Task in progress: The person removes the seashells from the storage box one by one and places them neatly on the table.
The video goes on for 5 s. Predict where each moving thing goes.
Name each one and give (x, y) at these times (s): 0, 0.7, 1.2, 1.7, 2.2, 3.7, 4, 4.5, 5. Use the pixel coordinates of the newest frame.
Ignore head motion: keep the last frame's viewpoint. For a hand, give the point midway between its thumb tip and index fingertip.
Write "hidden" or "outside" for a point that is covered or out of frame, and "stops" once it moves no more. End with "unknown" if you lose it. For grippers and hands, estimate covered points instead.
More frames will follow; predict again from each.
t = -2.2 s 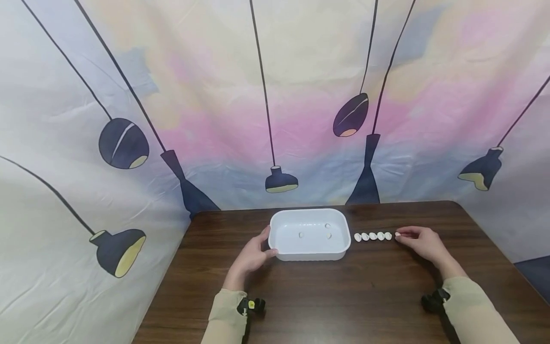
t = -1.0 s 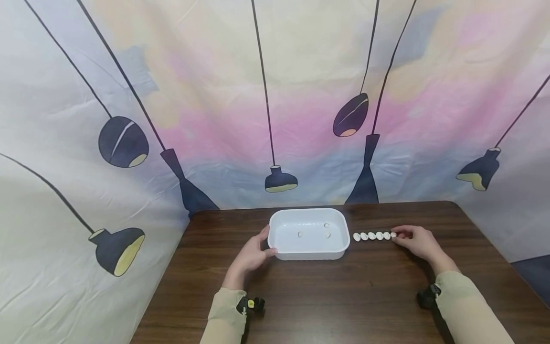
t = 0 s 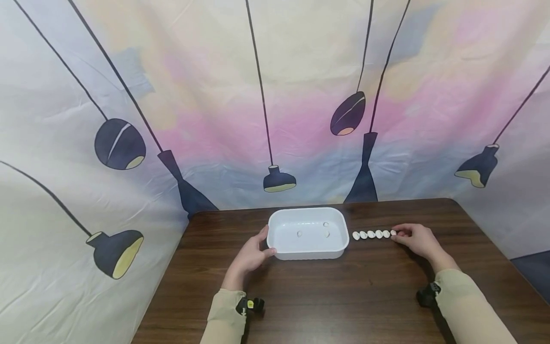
small white seashell: (327, 234) (327, 234) (327, 234) (327, 234) (327, 234) hidden (318, 236) (316, 236) (309, 238)
right hand: (387, 235) (389, 235) (391, 236) (374, 223) (333, 221) (308, 233) (309, 237) (307, 239) (305, 240)

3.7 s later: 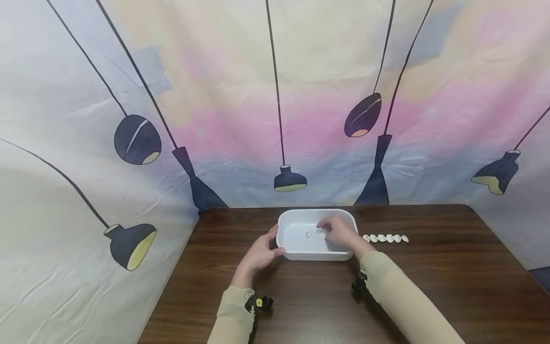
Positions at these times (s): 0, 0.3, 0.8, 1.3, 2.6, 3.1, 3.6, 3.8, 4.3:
small white seashell: hidden (327, 237) (325, 237) (318, 239) (314, 240) (320, 242) stops
right hand: (317, 234) (318, 238) (317, 240) (314, 241) (308, 242) (311, 243) stops

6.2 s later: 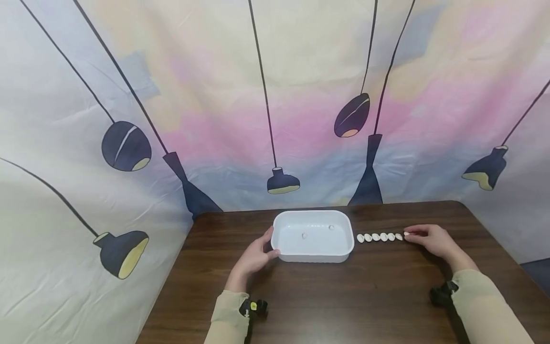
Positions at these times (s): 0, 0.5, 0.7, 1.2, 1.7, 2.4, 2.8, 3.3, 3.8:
right hand: (401, 235) (399, 236) (400, 236) (402, 237) (373, 216) (302, 236) (300, 237) (301, 240) (297, 241)

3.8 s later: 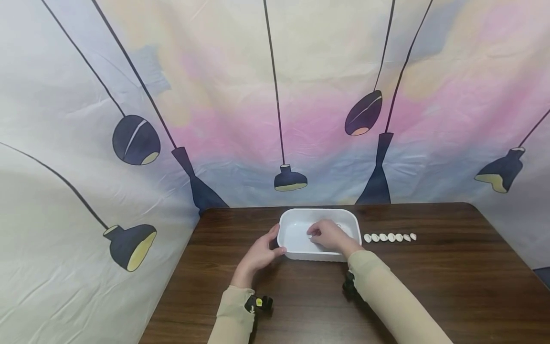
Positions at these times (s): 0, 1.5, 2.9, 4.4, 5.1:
small white seashell: (310, 236) (323, 223) (420, 233) stops
right hand: (303, 238) (314, 224) (415, 234) (415, 237) (370, 212)

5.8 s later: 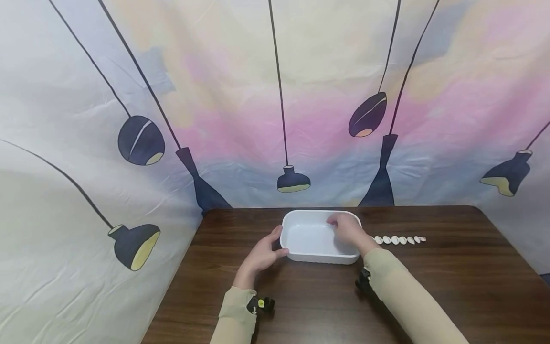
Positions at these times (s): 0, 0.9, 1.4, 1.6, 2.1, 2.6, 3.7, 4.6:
small white seashell: (336, 227) (330, 239) (329, 240) (329, 242) (329, 241) (328, 243) (390, 221) (432, 238)
right hand: (326, 226) (320, 235) (321, 245) (321, 245) (322, 245) (320, 246) (382, 222) (427, 240)

